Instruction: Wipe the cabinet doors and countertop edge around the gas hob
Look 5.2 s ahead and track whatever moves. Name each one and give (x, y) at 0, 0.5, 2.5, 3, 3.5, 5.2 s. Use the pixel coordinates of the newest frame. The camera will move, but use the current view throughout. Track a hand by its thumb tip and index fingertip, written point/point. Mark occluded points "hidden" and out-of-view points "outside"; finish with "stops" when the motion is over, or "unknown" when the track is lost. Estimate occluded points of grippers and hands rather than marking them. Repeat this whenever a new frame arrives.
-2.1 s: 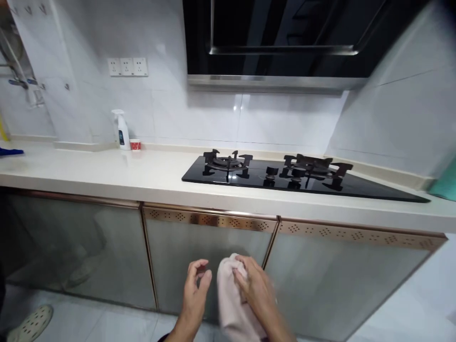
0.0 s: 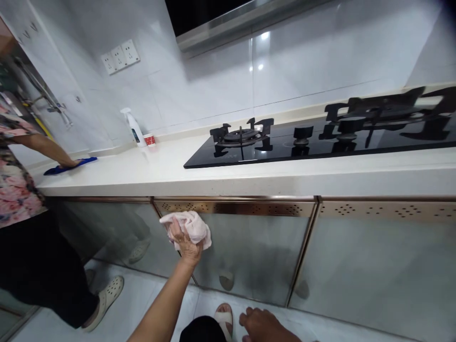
pale pink cleaning cloth: (187, 230) (209, 267) (243, 220) (270, 221) (160, 221) (262, 185)
left hand: (203, 232)/(185, 220) (193, 248)/(212, 248) (270, 227)/(259, 207) (280, 240)/(293, 221) (163, 220)/(164, 206) (198, 234)/(188, 212)
right hand: (249, 341)/(239, 329) (248, 274)/(245, 280) (290, 245)/(282, 245) (272, 263)/(267, 267) (260, 269)/(259, 275) (233, 198)/(242, 157)

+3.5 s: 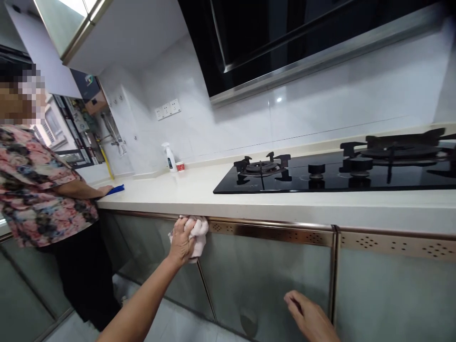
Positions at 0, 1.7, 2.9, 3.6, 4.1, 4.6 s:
pale pink cleaning cloth: (191, 237) (279, 209) outside outside (271, 209) (246, 179)
left hand: (194, 236)/(195, 223) (228, 246)/(220, 227) unknown
right hand: (287, 300)/(287, 309) (257, 217)/(263, 187) outside outside (252, 217)/(253, 188) (252, 159)/(241, 161)

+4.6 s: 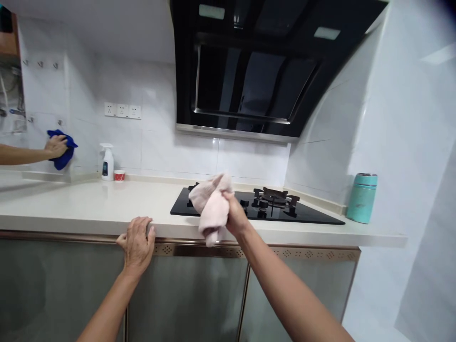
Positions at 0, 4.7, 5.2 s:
pale pink cleaning cloth: (212, 206) (235, 236) (199, 232)
left hand: (151, 227)/(152, 220) (244, 245)/(238, 222) (202, 241)/(197, 221)

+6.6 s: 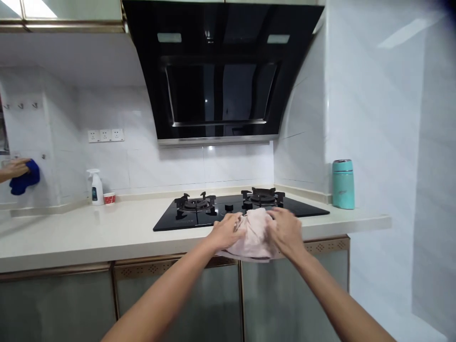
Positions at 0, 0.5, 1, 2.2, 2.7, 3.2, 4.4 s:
pale pink cleaning cloth: (252, 235) (246, 234) hidden (195, 244) (323, 222) hidden (244, 224)
left hand: (248, 232)/(246, 217) (193, 213)/(191, 214) (177, 221)/(175, 221) (176, 221)/(176, 221) (174, 221)/(174, 220) (177, 221)/(176, 220) (178, 224)/(178, 222)
right hand: (265, 221)/(262, 217) (241, 221)/(238, 218) unknown

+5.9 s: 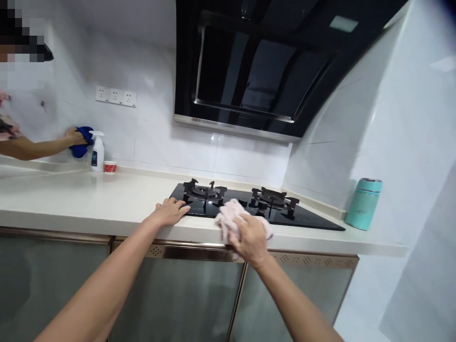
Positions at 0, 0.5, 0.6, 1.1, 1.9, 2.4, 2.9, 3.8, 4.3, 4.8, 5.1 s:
pale pink cleaning cloth: (239, 223) (329, 236) (299, 233) (214, 230) (178, 233) (200, 231) (151, 228) (221, 237) (154, 233) (115, 235) (184, 239)
left hand: (188, 207)/(187, 205) (188, 208)/(187, 207) (187, 209)/(186, 207) (185, 207)/(186, 207) (178, 203)/(178, 185) (228, 244)/(218, 220) (161, 245)/(162, 216) (244, 252)/(235, 227) (168, 247)/(167, 218) (139, 238)/(130, 214) (203, 248)/(193, 223)
right hand: (231, 231)/(233, 222) (317, 225)/(319, 227) (286, 224)/(288, 228) (206, 240)/(206, 225) (165, 211)/(165, 205) (255, 234)/(251, 229) (255, 239)/(252, 229) (256, 237)/(253, 229) (254, 241)/(253, 230) stops

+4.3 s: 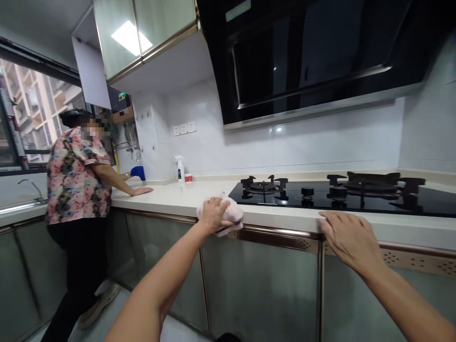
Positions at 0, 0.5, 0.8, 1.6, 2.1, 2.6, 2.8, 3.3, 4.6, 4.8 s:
pale pink cleaning cloth: (222, 215) (199, 215) (244, 219) (296, 217) (191, 211) (238, 214) (298, 218) (320, 224) outside (380, 223)
left hand: (233, 225)/(229, 204) (213, 218)/(205, 202) (262, 227)/(250, 207) (313, 234)/(313, 210) (196, 212)/(197, 201) (256, 222)/(246, 205) (330, 235)/(313, 212) (315, 220)/(315, 195) (262, 211)/(256, 205) (259, 212)/(256, 205)
right hand: (321, 223)/(322, 215) (320, 225)/(323, 216) (323, 225)/(325, 217) (350, 222)/(337, 215) (340, 221)/(338, 216) (344, 216)/(338, 217) (343, 217)/(338, 217) (309, 205)/(304, 191) outside (350, 206)/(356, 204)

